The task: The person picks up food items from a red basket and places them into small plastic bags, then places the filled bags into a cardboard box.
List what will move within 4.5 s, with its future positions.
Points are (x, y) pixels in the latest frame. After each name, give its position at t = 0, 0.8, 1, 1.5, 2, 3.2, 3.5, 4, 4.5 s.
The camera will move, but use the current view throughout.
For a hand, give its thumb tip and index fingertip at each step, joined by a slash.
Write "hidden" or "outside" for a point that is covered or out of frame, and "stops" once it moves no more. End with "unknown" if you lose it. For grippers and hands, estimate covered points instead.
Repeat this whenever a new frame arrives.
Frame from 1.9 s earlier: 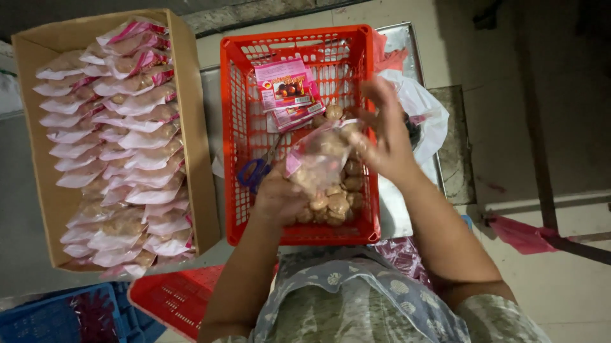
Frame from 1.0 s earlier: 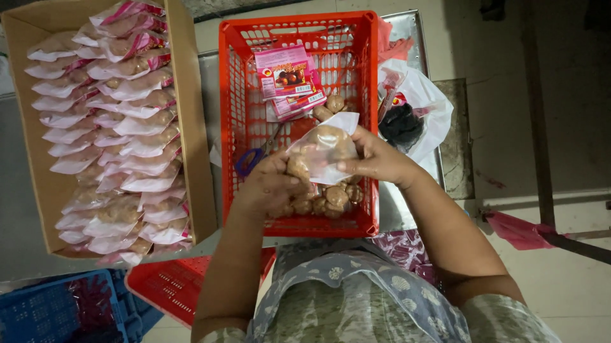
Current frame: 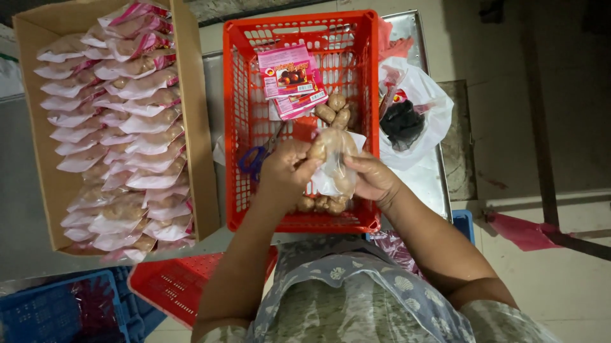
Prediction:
filled clear and pink plastic bag: (334, 162) (333, 165) (335, 166) (337, 162) (334, 157) (343, 145) (340, 150) (338, 142) (331, 152)
left hand: (321, 163)/(311, 149) (301, 168)/(312, 153) (308, 159)/(316, 149) (325, 165)/(321, 157) (312, 157)/(316, 155) (307, 138)/(311, 119) (329, 137)/(326, 132) (330, 128)/(334, 124) (316, 137)/(314, 119)
right hand: (341, 160)/(330, 150) (341, 150)/(325, 155) (343, 150)/(325, 156) (346, 147)/(330, 153) (348, 144)/(329, 144) (354, 147)/(346, 126) (346, 150)/(337, 135) (342, 147)/(338, 128) (326, 166)/(329, 140)

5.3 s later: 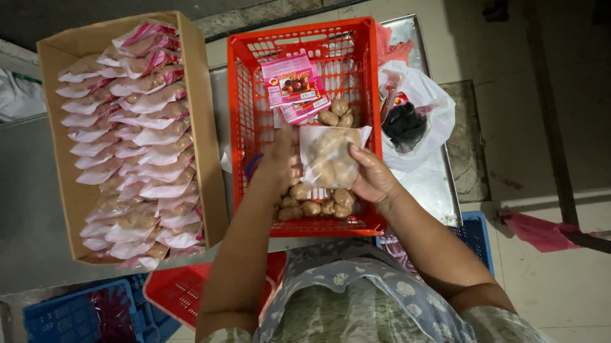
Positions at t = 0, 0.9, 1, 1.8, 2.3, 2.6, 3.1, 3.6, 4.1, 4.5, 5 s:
filled clear and pink plastic bag: (331, 157) (329, 158) (327, 159) (313, 167) (275, 164) (128, 186) (120, 205) (134, 207) stops
pink printed plastic bag: (289, 81) (289, 81) (289, 81) (289, 81) (289, 81) (289, 81) (289, 81) (291, 81) (265, 93) (290, 147) (294, 140)
left hand: (278, 125)/(302, 141) (315, 140)/(310, 151) (296, 140)/(305, 151) (300, 148)/(298, 153) (259, 157)/(261, 156) (112, 167)/(120, 169) (103, 200)/(109, 205) (119, 226)/(116, 228) (188, 190)/(203, 174) (265, 154)/(268, 152) (300, 182)/(299, 164)
right hand: (349, 144)/(331, 141) (342, 146)/(333, 141) (340, 146)/(332, 141) (301, 129)/(302, 141) (285, 149)/(271, 151) (292, 148)/(286, 150) (308, 119)/(311, 119) (274, 106)/(280, 98) (273, 103)/(273, 91) (326, 150)/(320, 137) (326, 129)/(316, 148)

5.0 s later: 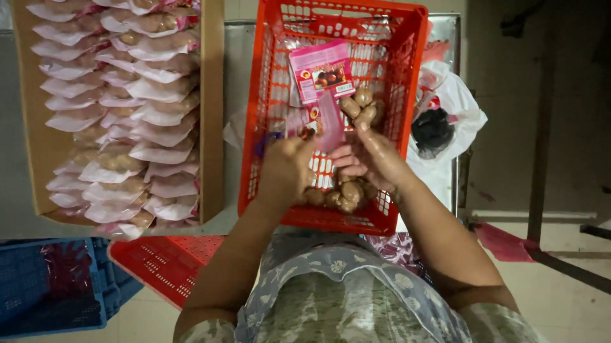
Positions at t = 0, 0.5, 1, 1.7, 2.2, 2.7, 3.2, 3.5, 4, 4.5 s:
pink printed plastic bag: (317, 124) (340, 181) (348, 158) (385, 173) (458, 180) (461, 185) (438, 162) (414, 147) (389, 137) (393, 143)
string of wrapped brown balls: (360, 108) (360, 108) (360, 108) (360, 108) (362, 108) (362, 111) (324, 126) (342, 127) (400, 149) (387, 155)
left hand: (314, 169)/(317, 151) (338, 179)/(333, 174) (342, 169)/(342, 160) (365, 176)/(377, 153) (368, 125)/(365, 107) (356, 126)/(359, 124) (329, 124)/(331, 122) (336, 118)/(334, 132) (403, 162)/(391, 179) (390, 166)/(381, 179)
right hand: (362, 121)/(340, 138) (343, 175)/(346, 178) (364, 163)/(364, 156) (402, 176)/(399, 184) (494, 182)/(493, 162) (500, 186)/(501, 169) (475, 157)/(474, 138) (444, 136)/(443, 121) (417, 118)/(415, 101) (409, 124)/(394, 118)

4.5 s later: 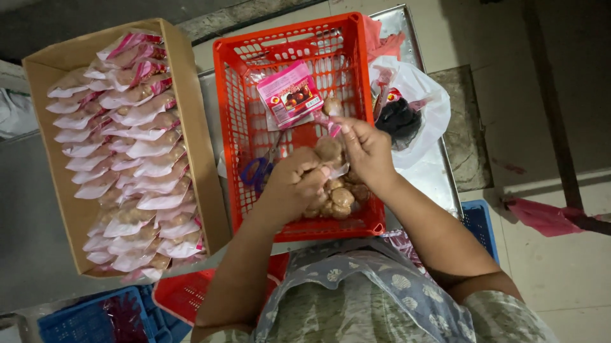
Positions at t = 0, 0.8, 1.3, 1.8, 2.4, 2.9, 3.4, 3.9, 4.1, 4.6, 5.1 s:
pink printed plastic bag: (331, 145) (329, 144) (327, 154) (310, 161) (306, 171) (315, 168) (324, 164) (326, 164) (327, 159) (322, 153) (328, 147)
string of wrapped brown balls: (325, 157) (323, 177) (323, 179) (314, 182) (309, 172) (315, 165) (325, 163) (326, 163) (329, 159) (323, 153) (331, 147)
left hand: (326, 167)/(325, 180) (331, 180)/(334, 159) (334, 206)/(339, 175) (317, 184)/(310, 169) (288, 174)/(287, 175) (310, 183)/(306, 171) (316, 190)/(295, 150) (312, 183)/(314, 171) (315, 182)/(309, 178) (304, 162)/(299, 162) (293, 144)/(280, 136)
right hand: (347, 124)/(333, 121) (332, 155)/(326, 141) (331, 166)/(327, 169) (317, 174)/(306, 168) (338, 145)/(332, 130) (304, 184)/(311, 152) (331, 148)/(322, 145) (328, 148)/(318, 149) (335, 140)/(326, 160) (336, 138)/(318, 150) (347, 132)/(328, 133)

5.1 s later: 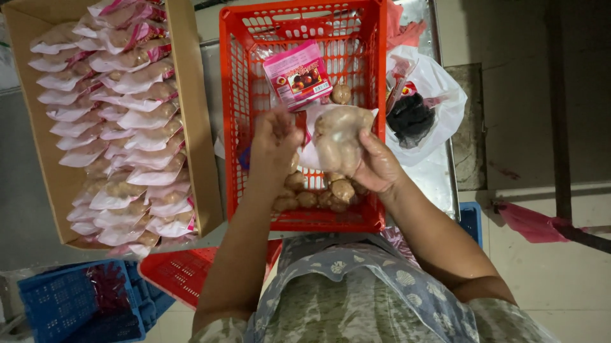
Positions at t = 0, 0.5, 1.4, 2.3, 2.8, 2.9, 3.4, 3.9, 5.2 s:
pink printed plastic bag: (337, 138) (339, 136) (303, 152) (230, 168) (77, 165) (67, 173) (116, 173) stops
pink printed plastic bag: (298, 74) (298, 74) (298, 74) (298, 74) (298, 74) (298, 74) (297, 71) (304, 73) (321, 187)
string of wrapped brown balls: (340, 139) (344, 137) (304, 155) (235, 169) (86, 164) (79, 173) (118, 166) stops
left hand: (301, 133)/(288, 123) (297, 127)/(289, 96) (290, 141)/(280, 149) (198, 161)/(200, 168) (36, 172)/(47, 165) (31, 178)/(40, 169) (97, 189)/(88, 187) (96, 195)/(88, 190) (301, 171)/(293, 155)
right hand: (360, 126)/(338, 123) (375, 112)/(337, 118) (300, 132)/(304, 134) (239, 145)/(241, 146) (261, 121)/(264, 119) (280, 116)/(284, 121) (275, 90)/(282, 77) (301, 80)/(304, 77) (330, 177)/(333, 180)

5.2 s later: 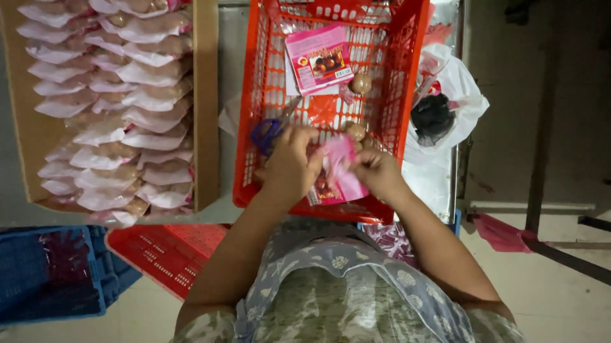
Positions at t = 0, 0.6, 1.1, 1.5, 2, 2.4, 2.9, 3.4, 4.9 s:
pink printed plastic bag: (337, 171) (398, 114) (492, 146) (472, 174) (462, 153) (407, 165) (350, 195) (350, 186) (388, 212)
string of wrapped brown balls: (363, 138) (363, 138) (358, 146) (360, 145) (354, 126) (335, 122) (330, 106) (331, 105) (348, 111)
left hand: (322, 152)/(315, 134) (393, 118)/(390, 119) (361, 152)/(348, 148) (363, 152)/(362, 146) (358, 134)/(361, 118) (332, 129)/(350, 106) (322, 90)/(339, 69) (322, 84)/(329, 77) (348, 86)/(361, 80)
right hand: (347, 163)/(351, 166) (408, 106)/(410, 121) (519, 141)/(529, 131) (497, 158)/(500, 156) (489, 137)/(497, 132) (409, 135)/(405, 114) (345, 171)/(341, 137) (356, 156)/(351, 140) (367, 194)/(355, 181)

